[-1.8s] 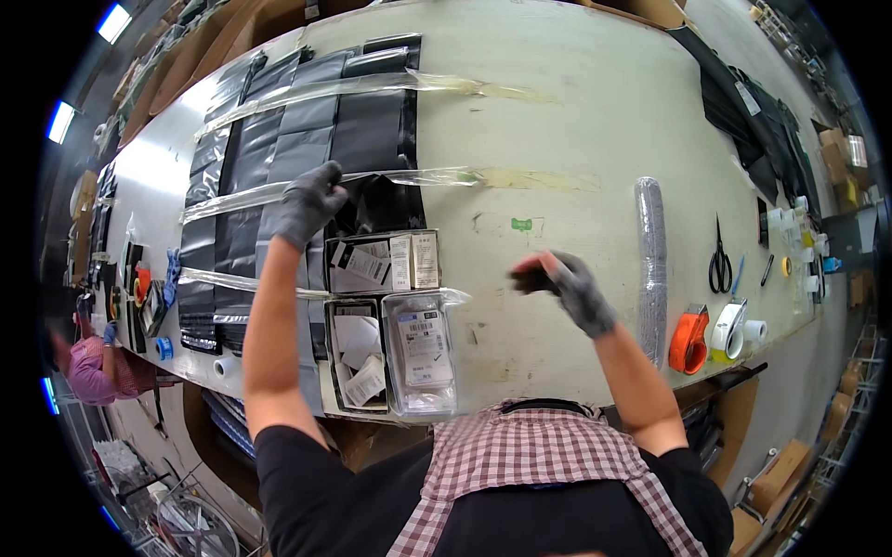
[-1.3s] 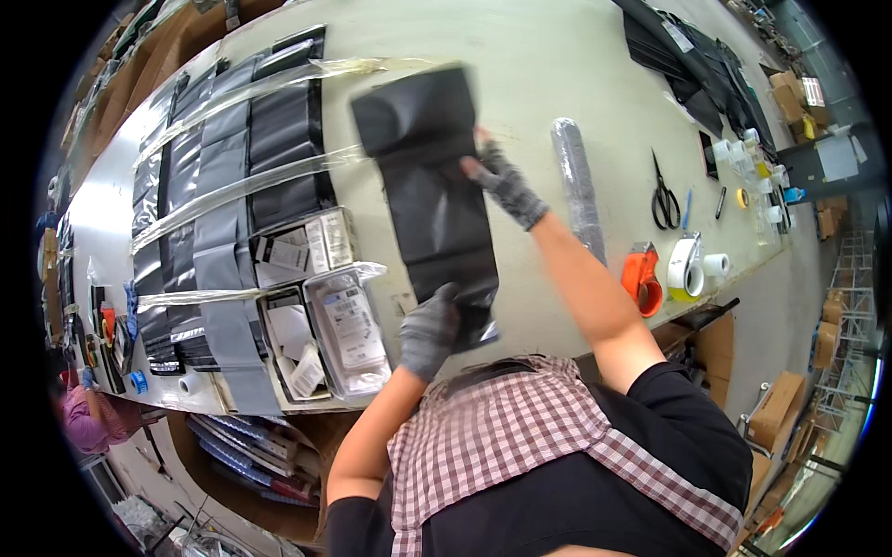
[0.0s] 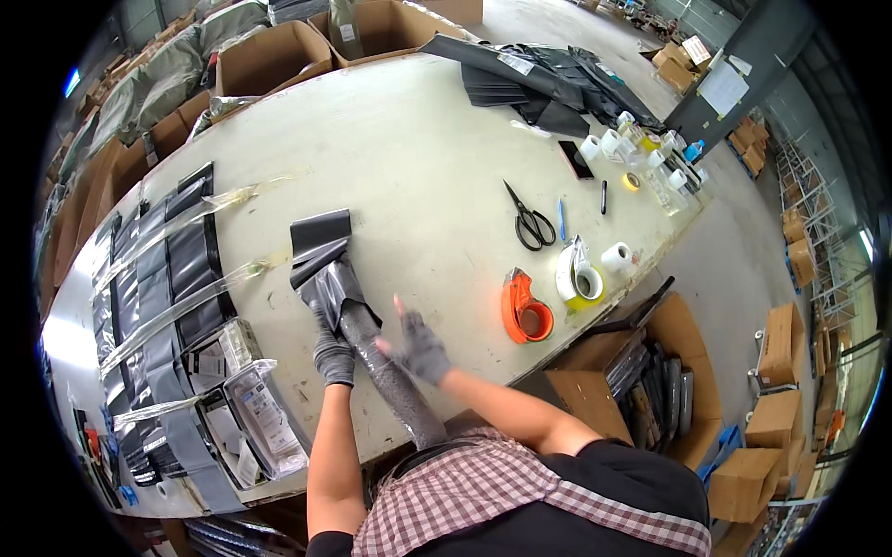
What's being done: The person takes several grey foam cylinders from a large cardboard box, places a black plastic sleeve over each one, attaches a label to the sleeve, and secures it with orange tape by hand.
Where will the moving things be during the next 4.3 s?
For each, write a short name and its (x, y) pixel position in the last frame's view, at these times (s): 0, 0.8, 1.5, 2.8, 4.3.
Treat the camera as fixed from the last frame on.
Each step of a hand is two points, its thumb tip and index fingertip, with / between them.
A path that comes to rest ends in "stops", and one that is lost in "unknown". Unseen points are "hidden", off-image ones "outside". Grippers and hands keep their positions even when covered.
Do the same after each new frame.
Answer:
black plastic sleeve: (326, 265) (334, 303) (315, 287) (315, 287) (320, 297)
left hand: (338, 331)/(313, 303) (381, 391)/(373, 388) (244, 339)/(223, 345) (346, 385)/(342, 377) (377, 414)/(372, 409)
right hand: (382, 345)/(392, 309) (385, 393)/(381, 392) (399, 402)/(393, 388) (374, 377)/(376, 390) (385, 335)/(388, 350)

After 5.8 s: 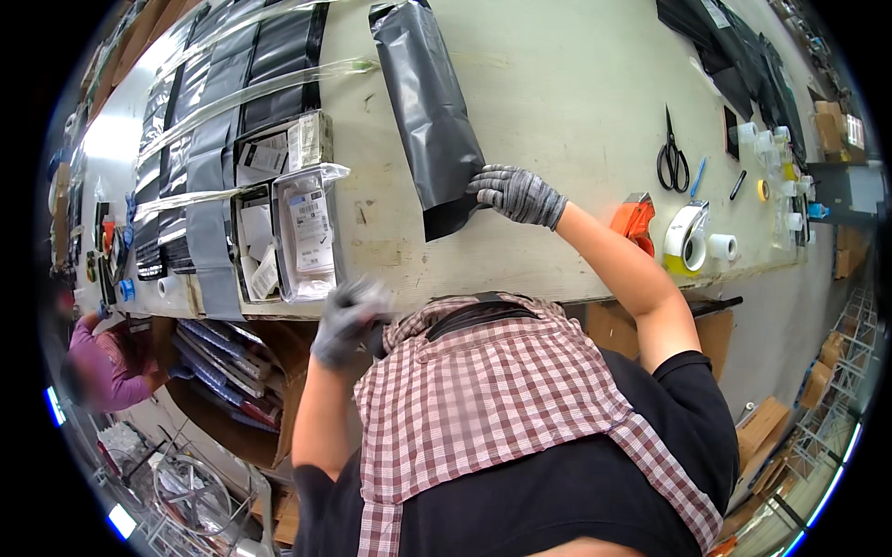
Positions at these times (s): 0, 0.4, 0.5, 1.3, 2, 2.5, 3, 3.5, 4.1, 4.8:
black plastic sleeve: (429, 123) (434, 120) (431, 118) (401, 89) (423, 117) (443, 153) (420, 158) (432, 145) stops
white shipping label: (311, 230) (311, 230) (311, 230) (311, 230) (311, 230) (313, 224) (312, 218) (428, 173) (418, 176) (395, 233)
left hand: (382, 311)/(383, 296) (371, 372)/(369, 363) (395, 275)/(407, 248) (348, 129)/(369, 125) (461, 201)/(423, 163) (334, 267)/(328, 247) (323, 258)/(315, 256) (413, 261)/(407, 251) (408, 245)/(416, 244) (422, 254)/(423, 254)
right hand: (487, 203)/(480, 195) (494, 201)/(485, 197) (490, 202)/(482, 197) (476, 102)/(480, 110) (470, 192)/(477, 167) (504, 218)/(499, 198) (476, 222)/(469, 212) (434, 200)/(427, 204) (438, 203)/(432, 202) (429, 242)/(436, 235)

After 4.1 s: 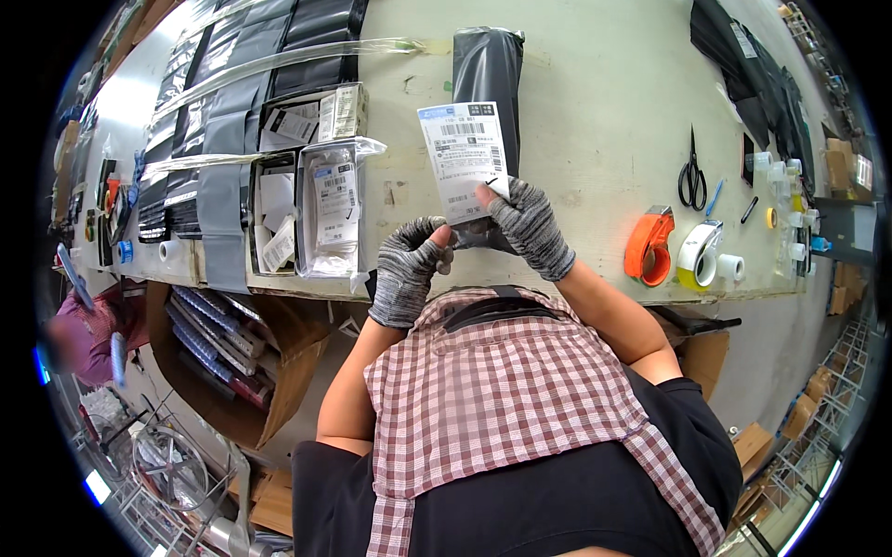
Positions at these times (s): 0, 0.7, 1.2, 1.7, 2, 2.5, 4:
black plastic sleeve: (502, 123) (502, 123) (502, 123) (497, 119) (483, 204) (490, 271) (473, 238)
white shipping label: (466, 159) (435, 213) (498, 128) (473, 202) (460, 242) (470, 265) hidden
orange tape dispenser: (649, 246) (649, 246) (649, 246) (649, 246) (637, 225) (504, 363) (526, 354)
left hand: (445, 228)/(451, 228) (457, 238)/(456, 238) (362, 363)/(353, 356) (491, 169)/(496, 139) (467, 269)/(473, 233) (450, 332)/(451, 330) (413, 287)/(431, 290)
right hand: (481, 188)/(472, 187) (467, 227)/(473, 221) (547, 144)/(544, 135) (595, 207)/(599, 205) (602, 247)/(620, 251) (541, 375)/(526, 353) (539, 359)/(543, 347)

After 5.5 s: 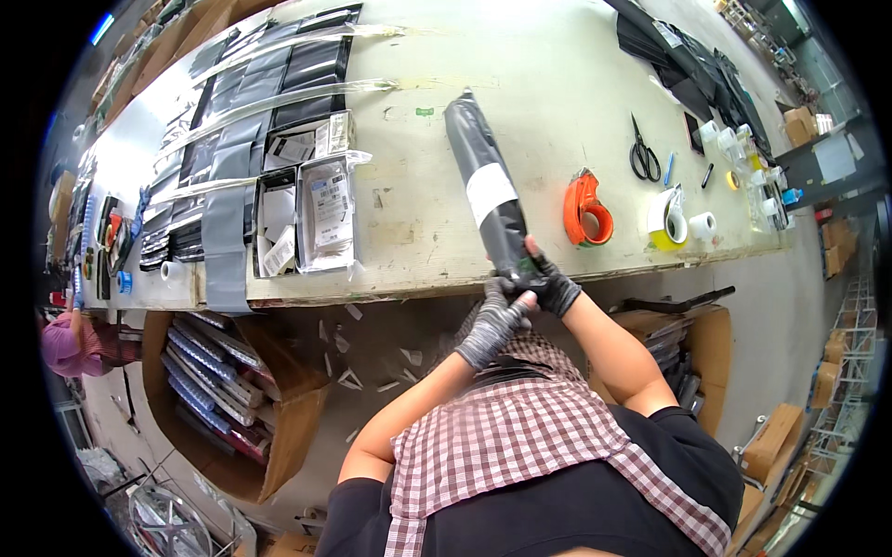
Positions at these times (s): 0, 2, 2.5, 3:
left hand: (526, 293)/(512, 283) (424, 447)/(423, 444) (363, 516)/(365, 513) (373, 536)/(377, 532)

